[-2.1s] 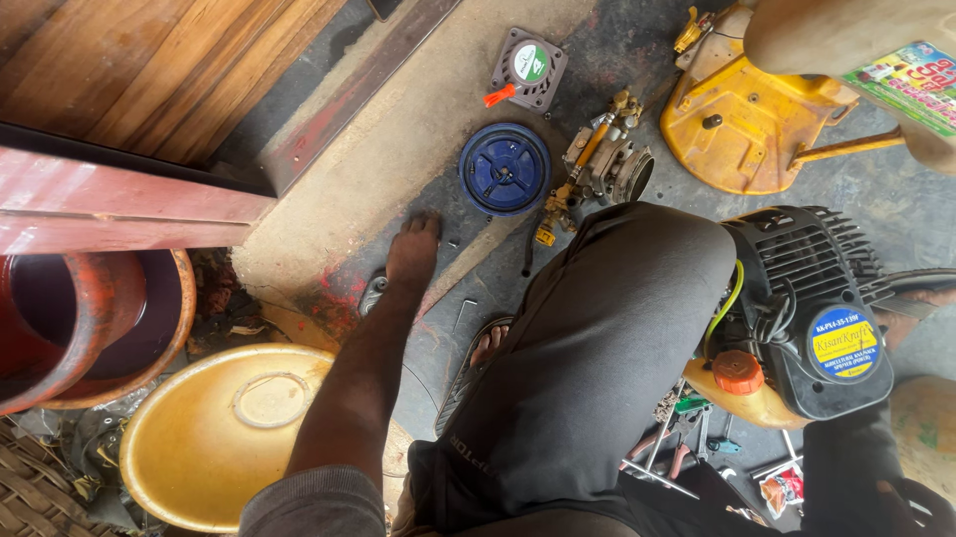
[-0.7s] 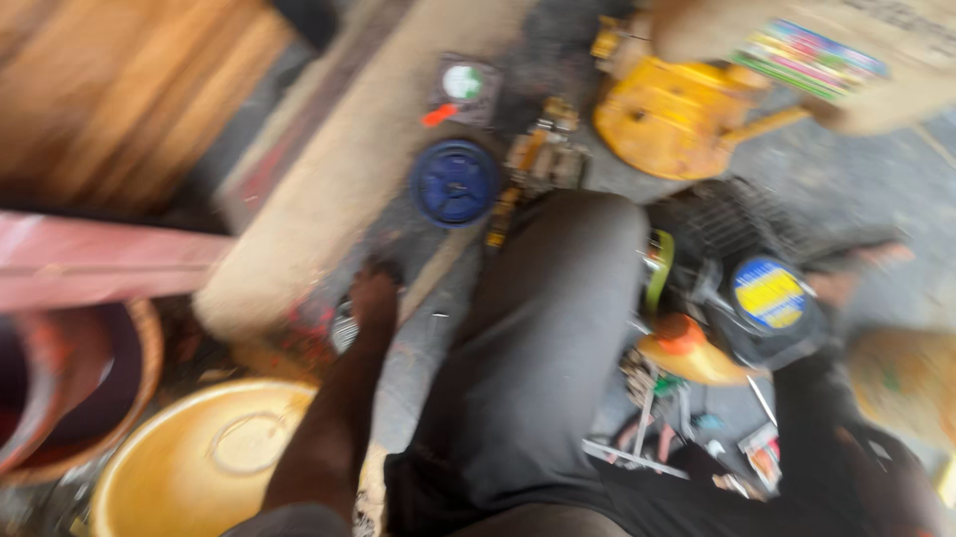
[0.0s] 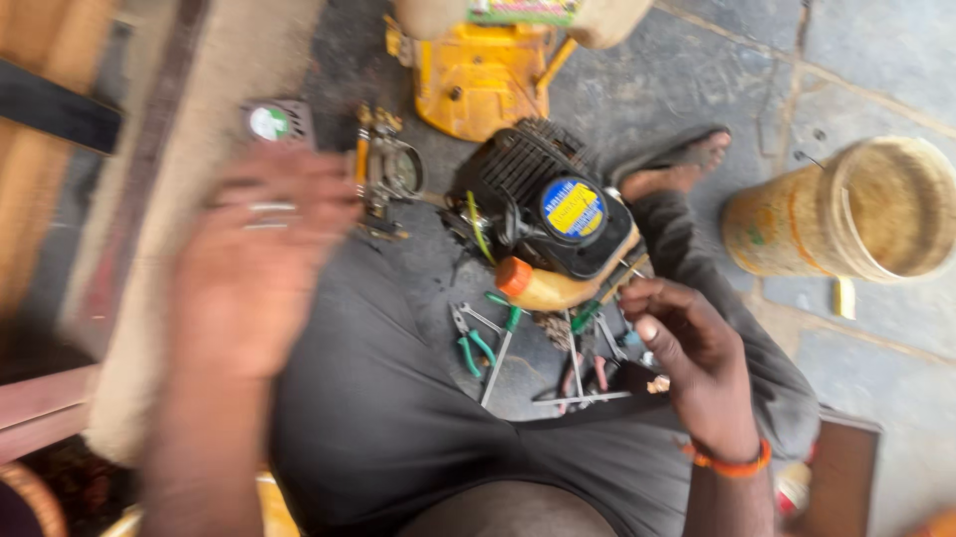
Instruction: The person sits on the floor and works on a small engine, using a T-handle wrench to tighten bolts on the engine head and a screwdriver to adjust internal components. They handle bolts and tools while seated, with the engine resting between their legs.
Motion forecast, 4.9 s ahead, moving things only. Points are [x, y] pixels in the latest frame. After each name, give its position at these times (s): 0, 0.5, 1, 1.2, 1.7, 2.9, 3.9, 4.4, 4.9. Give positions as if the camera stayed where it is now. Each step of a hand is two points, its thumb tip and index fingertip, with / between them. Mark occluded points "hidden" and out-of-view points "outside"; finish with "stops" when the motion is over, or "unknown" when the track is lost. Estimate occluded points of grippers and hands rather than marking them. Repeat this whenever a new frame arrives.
handful of small metal bolts: [270, 216] [563, 295] [566, 310] [556, 291] [516, 238] [526, 239] [529, 240] [535, 240] [544, 243]
left hand: [257, 205]/[295, 168] [546, 267]/[598, 266] [567, 266]/[598, 280] [563, 257]/[591, 278] [515, 199]/[549, 210] [521, 197]/[560, 212] [525, 199]/[563, 215] [530, 199]/[570, 213] [540, 202]/[577, 216]
right hand: [641, 327]/[637, 294] [586, 329]/[602, 305] [602, 300]/[610, 282] [608, 272]/[614, 258] [599, 243]/[609, 240] [584, 249]/[618, 250] [596, 242]/[615, 248] stops

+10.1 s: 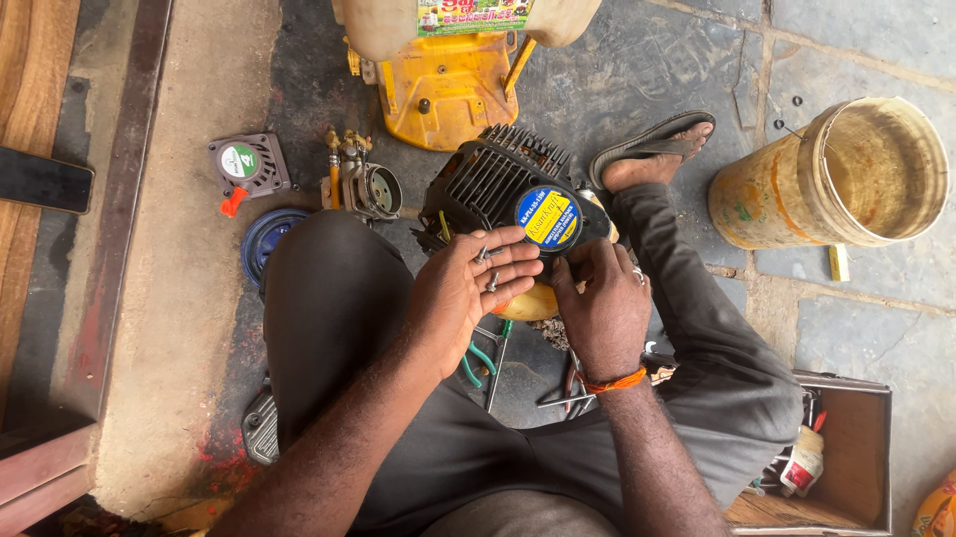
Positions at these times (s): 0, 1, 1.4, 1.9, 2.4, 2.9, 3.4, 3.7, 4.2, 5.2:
handful of small metal bolts: [487, 268] [510, 261] [501, 249] [478, 240] [480, 240] [476, 237] [453, 236] [456, 236] [458, 238] [514, 255]
left hand: [477, 233]/[520, 234] [508, 256]/[542, 250] [501, 246]/[529, 237] [475, 242]/[507, 224] [474, 243]/[506, 224] [475, 242]/[501, 220] [449, 222]/[479, 207] [449, 222]/[481, 209] [454, 224]/[487, 210] [513, 260]/[550, 254]
right hand: [557, 265]/[574, 267] [528, 318]/[524, 287] [605, 233]/[599, 218] [588, 228]/[590, 213] [586, 232]/[587, 214] [588, 232]/[591, 216] [591, 237]/[597, 211] [590, 235]/[596, 213] [594, 233]/[594, 213] [528, 282]/[532, 256]

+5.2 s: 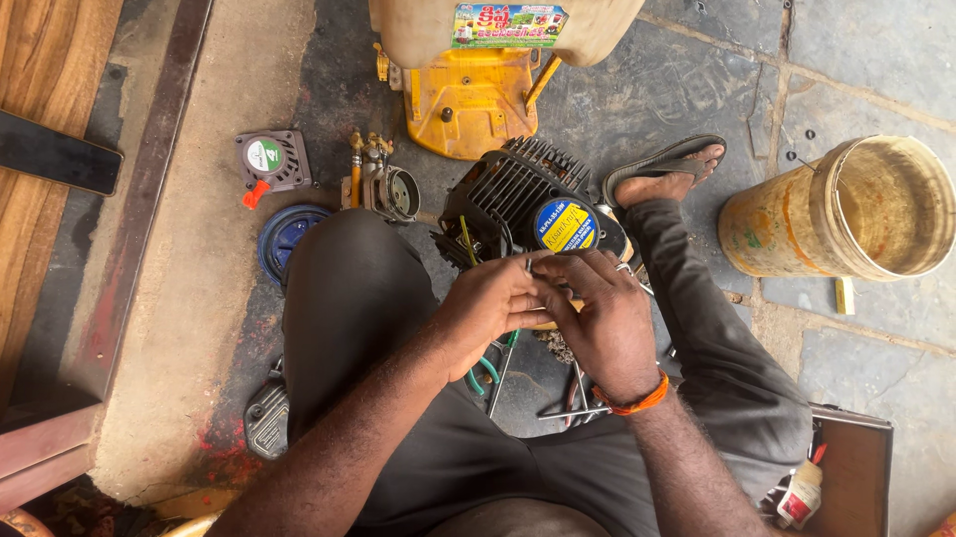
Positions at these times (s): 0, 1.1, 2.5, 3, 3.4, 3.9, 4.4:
handful of small metal bolts: [527, 265] [502, 214] [527, 218] hidden hidden hidden hidden
left hand: [526, 270]/[562, 266] [495, 213]/[523, 244] [522, 217]/[537, 247] [474, 184]/[484, 195] [481, 188]/[494, 199] [475, 198]/[491, 211] [464, 208]/[480, 222]
right hand: [540, 292]/[546, 266] [569, 178]/[565, 173] [543, 226]/[526, 207] [534, 227]/[522, 223] [525, 231]/[521, 220] [532, 246]/[526, 235] [528, 241]/[532, 231]

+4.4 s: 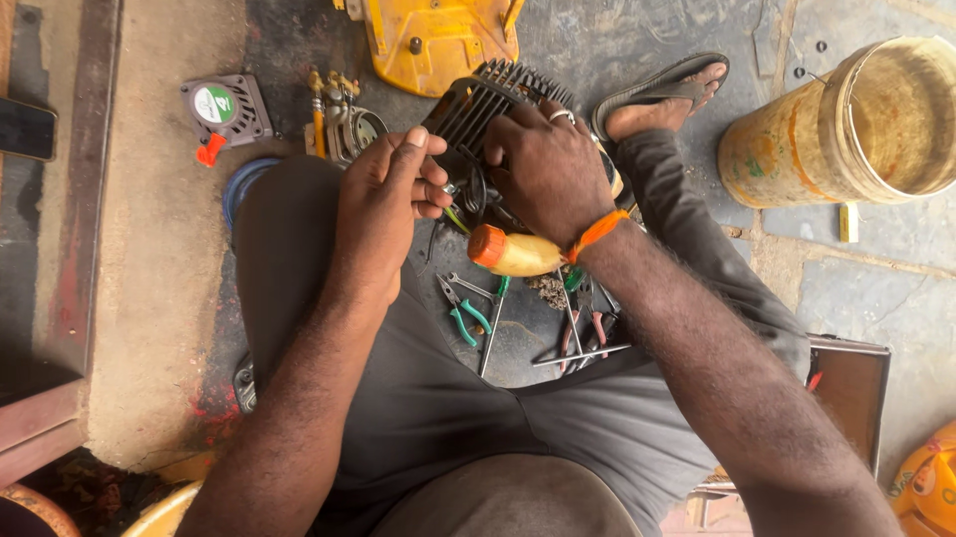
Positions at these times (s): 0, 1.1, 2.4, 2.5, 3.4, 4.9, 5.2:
blue T-handle wrench: hidden hidden [642, 198] [621, 181] [597, 177] [603, 177] [620, 187]
left hand: [418, 134]/[442, 152] [364, 210]/[255, 155] [599, 208]/[611, 183] [592, 202]/[601, 179] [585, 201]/[575, 190] [564, 267]/[533, 148] [563, 267]/[529, 148]
right hand: [500, 172]/[504, 161] [618, 279]/[627, 263] [633, 190]/[632, 151] [620, 179]/[621, 140] [604, 200]/[639, 101] [564, 196]/[595, 189] [566, 209]/[565, 190]

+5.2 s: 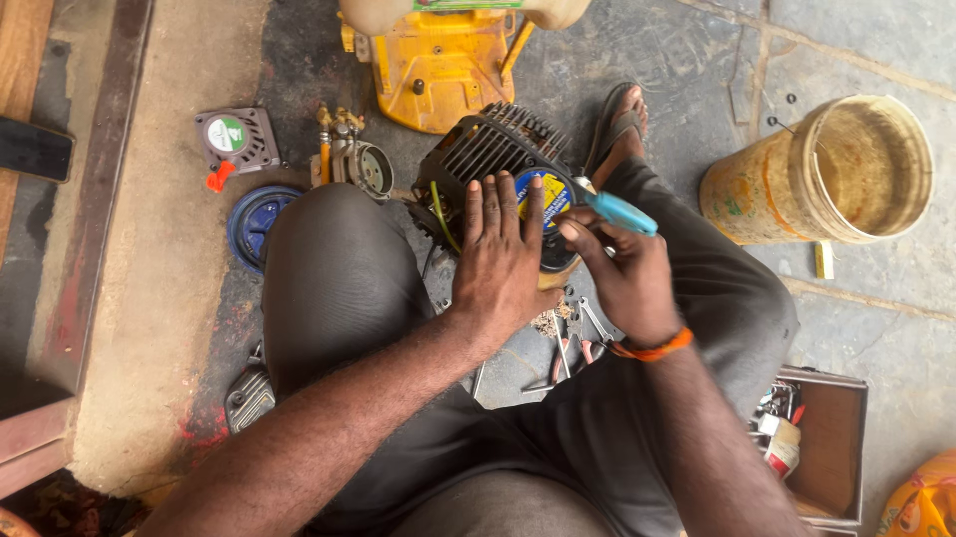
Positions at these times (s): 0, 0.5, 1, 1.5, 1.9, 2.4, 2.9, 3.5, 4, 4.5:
blue T-handle wrench: [612, 213] [611, 200] [674, 172] [702, 155] [597, 175] [661, 149] [658, 158] [620, 137] [614, 151] [625, 146]
left hand: [558, 288]/[529, 177] [566, 276]/[537, 175] [545, 229]/[561, 211] [547, 200]/[548, 181] [577, 192]/[565, 176] [516, 288]/[591, 162] [516, 292]/[586, 183] [520, 238]/[510, 105] [523, 233]/[537, 135] [539, 155]/[463, 65]
right hand: [563, 234]/[562, 216] [564, 223]/[574, 211] [602, 198]/[606, 201] [647, 196]/[645, 187] [586, 220]/[592, 197] [637, 188]/[647, 179] [644, 196]/[653, 185] [615, 164]/[610, 161] [606, 179]/[604, 179] [618, 176]/[619, 170]

